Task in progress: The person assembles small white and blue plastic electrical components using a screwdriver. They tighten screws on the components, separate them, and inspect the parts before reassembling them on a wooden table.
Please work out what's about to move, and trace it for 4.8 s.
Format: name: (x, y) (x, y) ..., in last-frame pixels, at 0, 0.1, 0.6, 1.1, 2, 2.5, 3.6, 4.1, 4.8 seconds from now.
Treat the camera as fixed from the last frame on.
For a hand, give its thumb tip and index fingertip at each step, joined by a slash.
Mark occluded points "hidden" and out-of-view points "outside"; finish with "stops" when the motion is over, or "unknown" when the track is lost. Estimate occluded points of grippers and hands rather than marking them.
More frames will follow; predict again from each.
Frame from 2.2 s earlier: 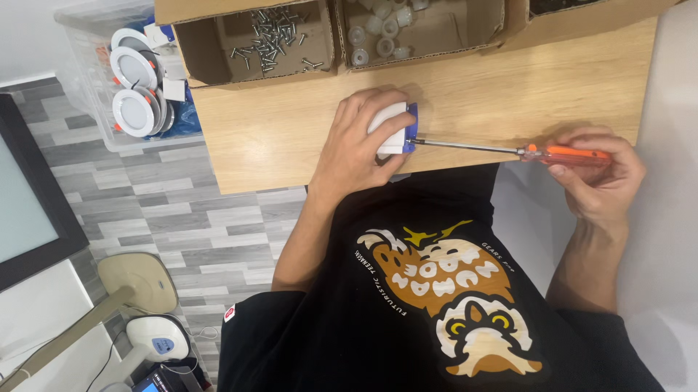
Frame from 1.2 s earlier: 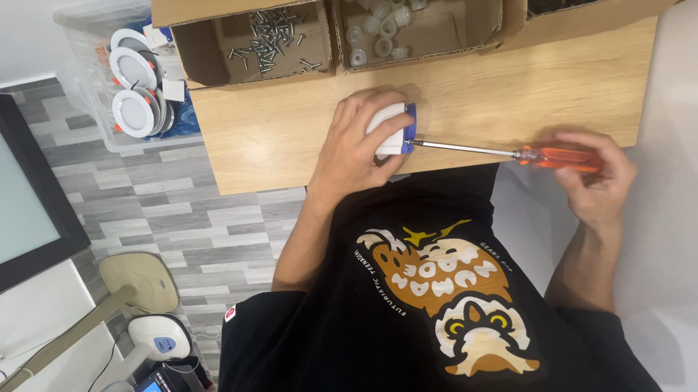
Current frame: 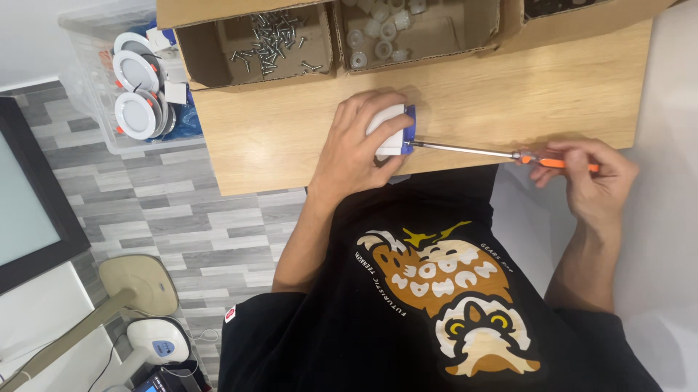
orange-handled screwdriver: (519, 157) (520, 156) (527, 154) (528, 153) (535, 151) (552, 135) (529, 152) (524, 154) (522, 156)
left hand: (407, 146)/(408, 122) (407, 145)/(408, 121) (415, 154)/(410, 123) (405, 142)/(409, 138) (352, 115)/(342, 109) (416, 154)/(402, 100) (422, 153)/(409, 137) (418, 153)/(410, 137) (417, 150)/(418, 134)
right hand: (569, 151)/(550, 148) (559, 159)/(553, 150) (567, 165)/(577, 158) (569, 163)/(576, 157) (580, 165)/(587, 156) (594, 164)/(606, 148) (594, 162)/(586, 148) (587, 163)/(578, 148) (584, 153)/(565, 156)

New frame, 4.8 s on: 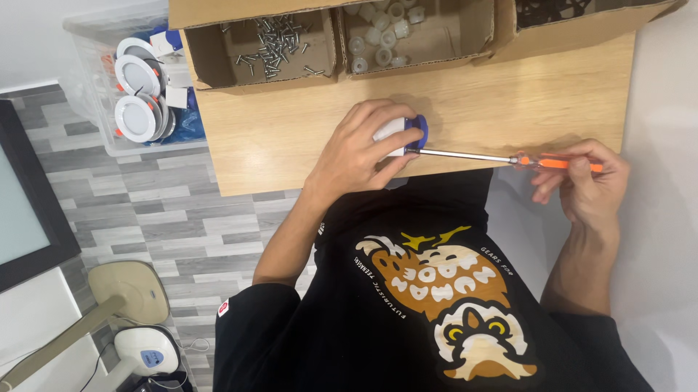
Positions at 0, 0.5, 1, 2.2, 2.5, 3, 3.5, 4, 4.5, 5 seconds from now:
right hand: (576, 157)/(558, 161) (549, 175)/(562, 159) (555, 158)/(547, 156) (548, 173)/(563, 149) (556, 160)/(552, 154) (553, 180)/(557, 145) (541, 171)/(559, 156) (562, 154)/(557, 146) (548, 174)/(567, 149) (550, 165)/(565, 152)

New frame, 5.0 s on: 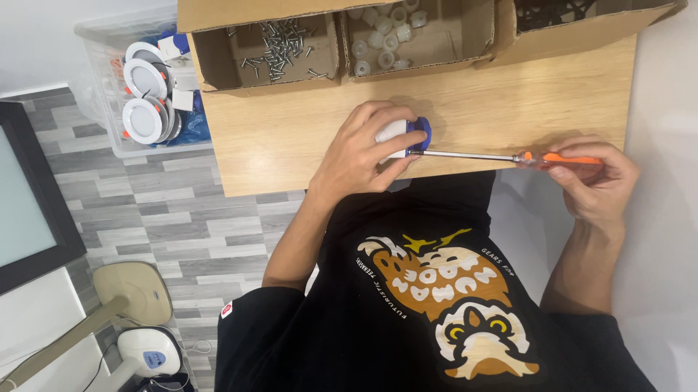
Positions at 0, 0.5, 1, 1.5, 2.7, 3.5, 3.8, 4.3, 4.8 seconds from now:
orange-handled screwdriver: (519, 159) (516, 163) (517, 158) (520, 156) (527, 156) (536, 156) (543, 150) (544, 146) (539, 141)
left hand: (416, 153)/(422, 137) (407, 156)/(420, 138) (404, 153)/(420, 138) (406, 153)/(421, 137) (414, 150)/(421, 135) (425, 151)/(424, 148) (398, 130)/(396, 127) (351, 102)/(349, 90) (418, 158)/(404, 118)
right hand: (550, 167)/(565, 154) (557, 157)/(555, 145) (561, 162)/(554, 143) (549, 168)/(569, 146) (565, 164)/(576, 156) (577, 165)/(591, 161) (587, 162)/(601, 160) (576, 168)/(604, 154) (601, 147)/(604, 137)

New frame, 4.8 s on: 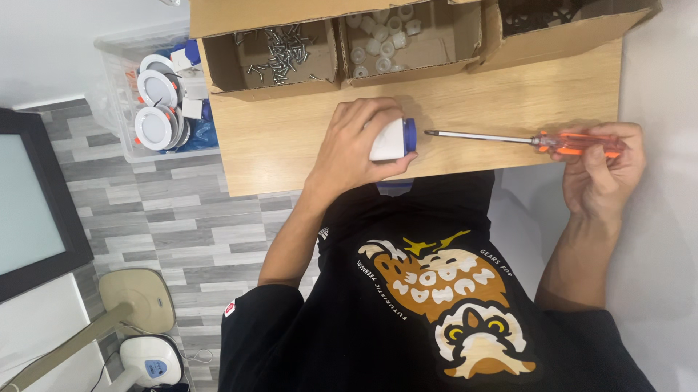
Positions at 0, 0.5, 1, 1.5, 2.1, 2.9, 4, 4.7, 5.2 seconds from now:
orange-handled screwdriver: (533, 140) (524, 146) (518, 154) (517, 154) (512, 159) (514, 158) stops
left hand: (415, 156)/(401, 117) (414, 149)/(405, 135) (410, 153)/(408, 135) (407, 153)/(411, 140) stops
right hand: (592, 145)/(596, 136) (584, 148)/(583, 139) (575, 155)/(574, 145) (571, 154)/(572, 145) (550, 160)/(553, 152) (555, 157)/(561, 144) (546, 167)/(570, 146) (558, 165)/(555, 141) (551, 167)/(572, 151)

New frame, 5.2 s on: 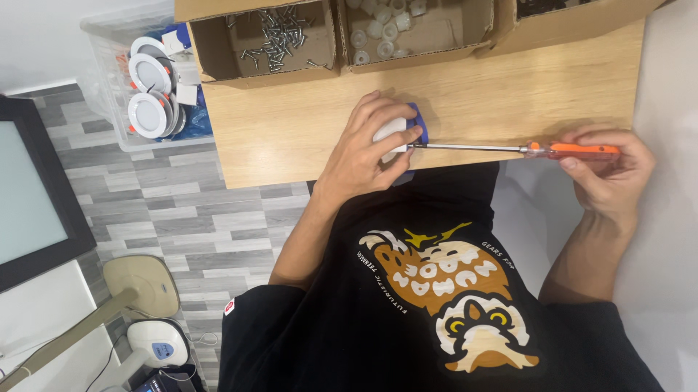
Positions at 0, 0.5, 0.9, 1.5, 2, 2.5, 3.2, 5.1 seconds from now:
orange-handled screwdriver: (527, 149) (523, 153) (526, 152) (535, 150) (544, 114) (525, 92) (510, 93) (498, 118)
white plastic socket housing: (390, 135) (390, 137) (390, 136) (390, 139) (387, 137) (387, 137) (404, 132) (411, 132)
small silver screw: (412, 146) (412, 147) (413, 145) (419, 143) (350, 75) hidden hidden hidden
left hand: (414, 146)/(418, 132) (409, 149)/(417, 136) (410, 146)/(417, 135) (417, 141)/(411, 144) (353, 84)/(345, 80) (354, 90)/(335, 76) (445, 158)/(438, 98) unknown
right hand: (561, 159)/(583, 143) (559, 154)/(564, 144) (558, 165)/(570, 160) (570, 163)/(591, 164) (574, 124)/(594, 116) (553, 99)/(572, 86) (528, 104)/(538, 96) (500, 95)/(497, 78)

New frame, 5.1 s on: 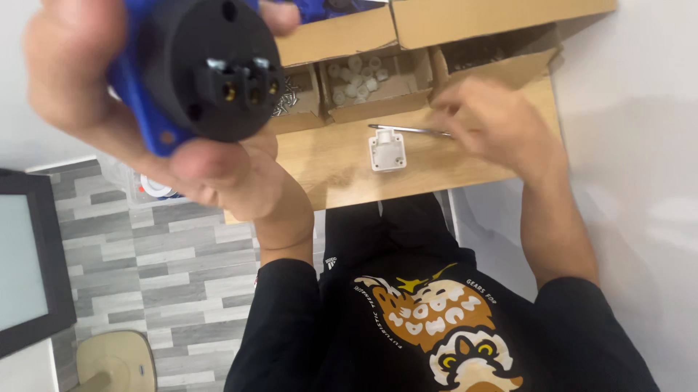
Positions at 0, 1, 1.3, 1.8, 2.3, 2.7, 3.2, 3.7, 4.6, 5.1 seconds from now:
orange-handled screwdriver: (449, 135) (483, 74) (462, 69) (459, 40) (459, 30) (465, 29) (444, 33) (445, 19) (446, 14) outside
blue socket with black terminal block: hidden (59, 37) (163, 17) (230, 5) (241, 10) (250, 8) (273, 10) outside outside outside
right hand: (448, 117)/(443, 105) (475, 62)/(458, 56) (461, 39)/(474, 86) (483, 18)/(430, 21) (478, 2)/(438, 17) (480, 6)/(454, 16) (475, 9)/(428, 20) outside outside/(425, 4) outside

